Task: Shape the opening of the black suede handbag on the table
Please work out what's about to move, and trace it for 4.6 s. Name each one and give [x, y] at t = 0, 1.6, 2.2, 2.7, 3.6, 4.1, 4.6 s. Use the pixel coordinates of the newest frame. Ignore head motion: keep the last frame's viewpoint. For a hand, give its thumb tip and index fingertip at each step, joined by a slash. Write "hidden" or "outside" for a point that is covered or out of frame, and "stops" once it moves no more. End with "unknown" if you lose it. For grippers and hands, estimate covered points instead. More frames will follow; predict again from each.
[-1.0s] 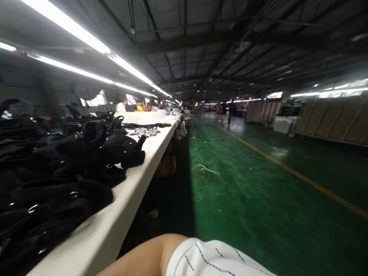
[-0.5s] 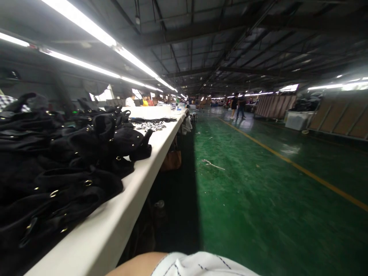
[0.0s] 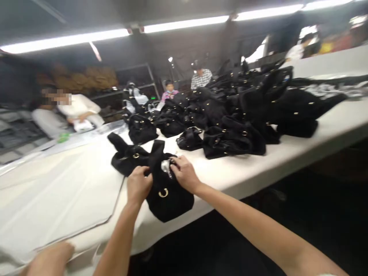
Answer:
black suede handbag with gold hardware: [168, 189] [166, 199] [165, 203] stops
right hand: [170, 166]/[168, 159] [164, 180]/[158, 176] [162, 185]/[162, 179] [171, 196]/[155, 182] [164, 191]/[163, 187] [172, 197]/[160, 183] [168, 192]/[163, 185]

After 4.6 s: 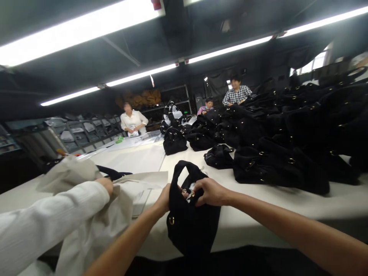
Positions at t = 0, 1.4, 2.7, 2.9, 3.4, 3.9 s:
black suede handbag with gold hardware: [194, 216] [192, 214] [196, 218] [197, 218] [202, 221] [203, 226]
left hand: [189, 196]/[183, 196] [191, 192]/[182, 195] [188, 197]/[186, 204] [189, 199]/[188, 204] [192, 200]/[192, 208] [198, 203]/[202, 209]
right hand: [196, 206]/[192, 198] [189, 199]/[187, 193] [194, 205]/[195, 195] [194, 205]/[196, 196] [198, 206]/[198, 197] [199, 203]/[199, 201]

